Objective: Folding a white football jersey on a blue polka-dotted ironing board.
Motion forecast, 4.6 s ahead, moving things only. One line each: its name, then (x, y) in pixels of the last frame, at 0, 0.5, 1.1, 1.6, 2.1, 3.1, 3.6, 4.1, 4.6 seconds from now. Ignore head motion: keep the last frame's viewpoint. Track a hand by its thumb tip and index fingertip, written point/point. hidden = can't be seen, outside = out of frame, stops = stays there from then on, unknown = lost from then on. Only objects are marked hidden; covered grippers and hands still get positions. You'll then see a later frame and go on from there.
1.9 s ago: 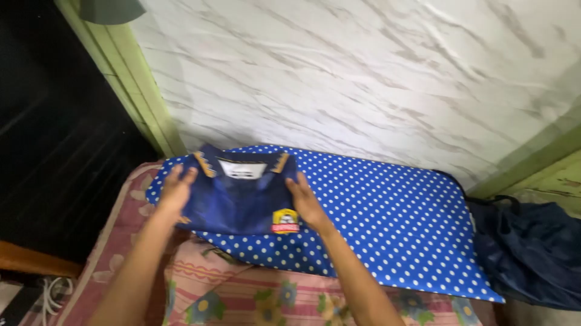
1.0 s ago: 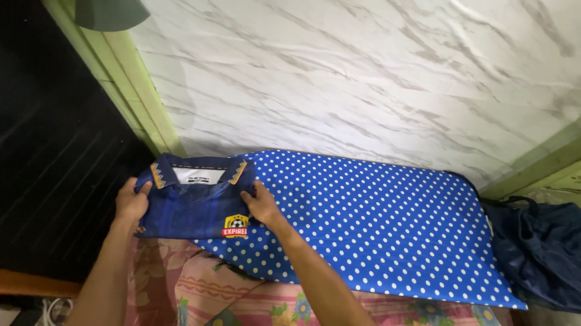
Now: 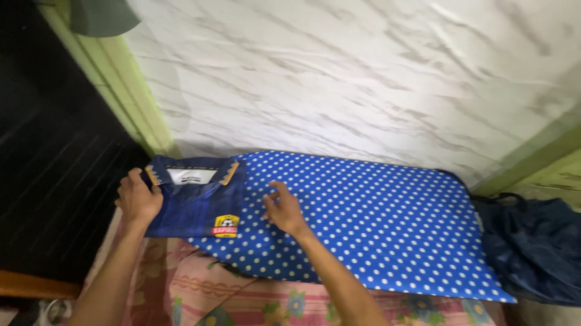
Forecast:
dark navy garment: (531, 248) (531, 248) (531, 248) (531, 248) (559, 242) (520, 240) (518, 242) (512, 240) (512, 303)
left hand: (158, 188)/(138, 171) (294, 201)/(298, 186) (309, 206)/(309, 196) (309, 206)/(309, 197) (310, 207)/(310, 197) (363, 229)/(367, 214) (373, 232)/(377, 221) (370, 238)/(372, 225) (371, 237)/(376, 223)
right hand: (265, 198)/(269, 184) (434, 228)/(433, 218) (497, 248)/(519, 233) (488, 255)/(515, 231) (535, 249)/(544, 233) (521, 241)/(525, 227) (514, 245)/(513, 239) (533, 239)/(529, 232) (576, 237)/(564, 230)

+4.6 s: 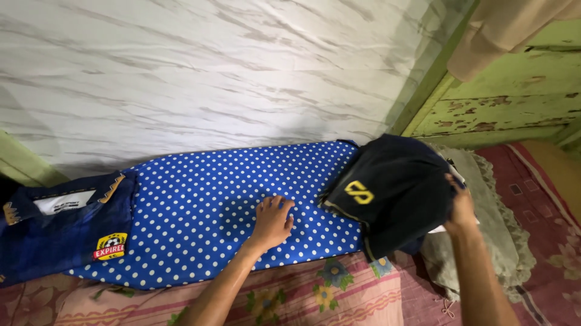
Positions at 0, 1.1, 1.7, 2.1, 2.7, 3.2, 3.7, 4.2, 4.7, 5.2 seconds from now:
white football jersey: (454, 181) (454, 181) (413, 207) (429, 187) (358, 197) (287, 208) (210, 201) (209, 182) (157, 248) (152, 207)
dark navy garment: (413, 245) (479, 189) (479, 189) (479, 189) hidden hidden hidden hidden hidden hidden
black garment with yellow trim: (392, 192) (406, 180) (418, 179) (440, 182) (423, 186) (422, 202) stops
left hand: (290, 219)/(292, 205) (353, 218)/(356, 206) (393, 200)/(385, 185) (387, 183)/(389, 173) (325, 137)/(331, 134) (289, 147)/(301, 141) (204, 139)/(207, 132) (111, 119)/(127, 117) (166, 162)/(161, 120) (211, 139)/(209, 123)
right hand: (448, 175)/(440, 171) (409, 202)/(409, 185) (419, 198)/(417, 180) (424, 197)/(426, 173) (417, 215)/(421, 194) (327, 190)/(334, 158) (301, 155)/(294, 148) (331, 120)/(326, 115) (295, 146)/(282, 124) (292, 145)/(293, 157)

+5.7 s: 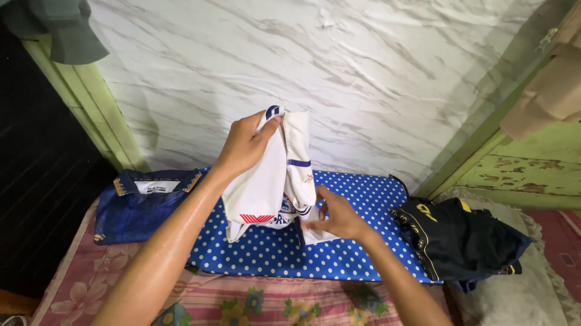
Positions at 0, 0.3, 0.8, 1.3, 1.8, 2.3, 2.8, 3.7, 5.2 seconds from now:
white football jersey: (271, 181) (286, 172) (308, 120) (321, 147) (308, 159) (332, 123) (298, 163) (299, 178) (255, 162)
left hand: (276, 118)/(276, 123) (257, 117)/(250, 120) (235, 57)/(229, 51) (252, 52)/(230, 53) (212, 99)/(235, 86) (188, 14)/outside (229, 89)/(225, 93) (218, 115)/(217, 104) (242, 50)/(257, 33)
right hand: (308, 231)/(308, 199) (371, 161)/(364, 164) (464, 94)/(460, 83) (451, 109)/(458, 89) (451, 115)/(444, 114) (555, 64)/(545, 59) (434, 118)/(437, 113) (414, 125)/(414, 121) (308, 221)/(307, 210)

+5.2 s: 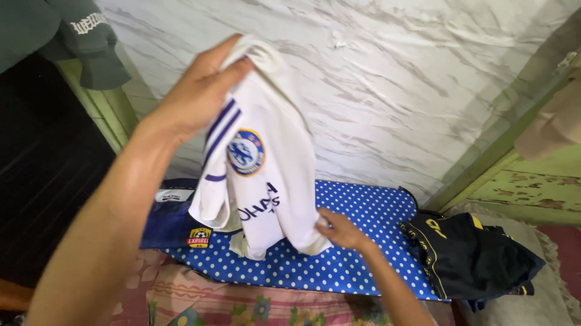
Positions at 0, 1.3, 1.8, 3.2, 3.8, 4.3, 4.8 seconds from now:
white football jersey: (263, 168) (317, 163) (293, 173) (303, 228) (298, 235) (297, 228) (297, 228)
left hand: (252, 66)/(266, 49) (211, 96)/(210, 84) (205, 142)/(210, 124) (205, 255)/(203, 246) (199, 263)/(200, 254) (214, 210)/(202, 203) (200, 233)/(197, 217)
right hand: (315, 227)/(314, 216) (463, 153)/(458, 146) (437, 201)/(440, 192) (415, 291)/(410, 280) (427, 284)/(423, 282) (404, 256)/(407, 249) (409, 252)/(415, 252)

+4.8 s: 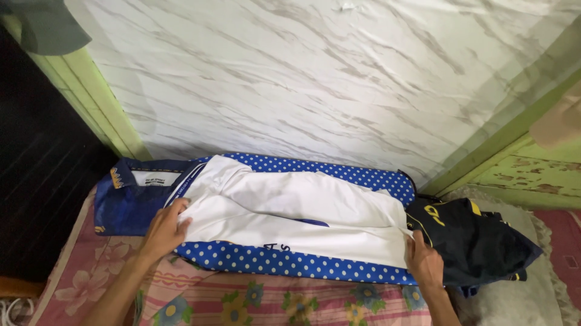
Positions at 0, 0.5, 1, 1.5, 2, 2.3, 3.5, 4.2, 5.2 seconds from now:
white football jersey: (294, 214) (294, 218) (297, 222) (295, 221) (303, 225) (300, 225) (295, 223) (298, 220) (294, 231)
left hand: (190, 218)/(187, 201) (197, 201)/(196, 191) (222, 220)/(207, 201) (216, 222)/(222, 200) (218, 213)/(223, 185) (215, 187)/(215, 160) (200, 224)/(206, 215) (182, 222)/(168, 215) (198, 190)/(194, 178)
right hand: (409, 239)/(415, 240) (382, 231)/(391, 212) (276, 231)/(269, 222) (262, 230)/(265, 236) (255, 211)/(256, 200) (262, 183)/(274, 179) (241, 254)/(233, 239) (373, 239)/(377, 235) (392, 205)/(390, 194)

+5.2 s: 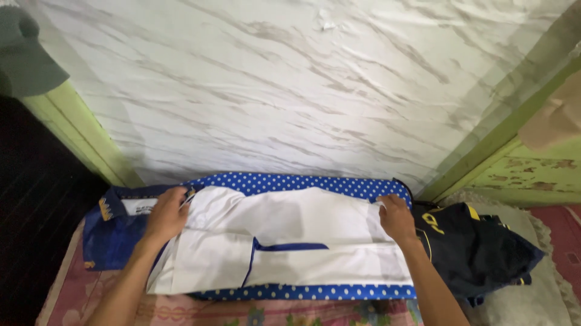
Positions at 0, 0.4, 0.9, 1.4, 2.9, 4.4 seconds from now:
white football jersey: (286, 241) (287, 242) (290, 243) (288, 236) (279, 224) (281, 230)
left hand: (188, 205)/(183, 194) (217, 183)/(216, 176) (221, 217)/(216, 208) (212, 179)/(213, 182) (169, 148)/(171, 142) (167, 219)/(179, 214)
right hand: (382, 208)/(379, 197) (362, 205)/(359, 195) (364, 212)/(364, 206) (375, 193)/(378, 186) (389, 205)/(379, 192) (393, 233)/(389, 222)

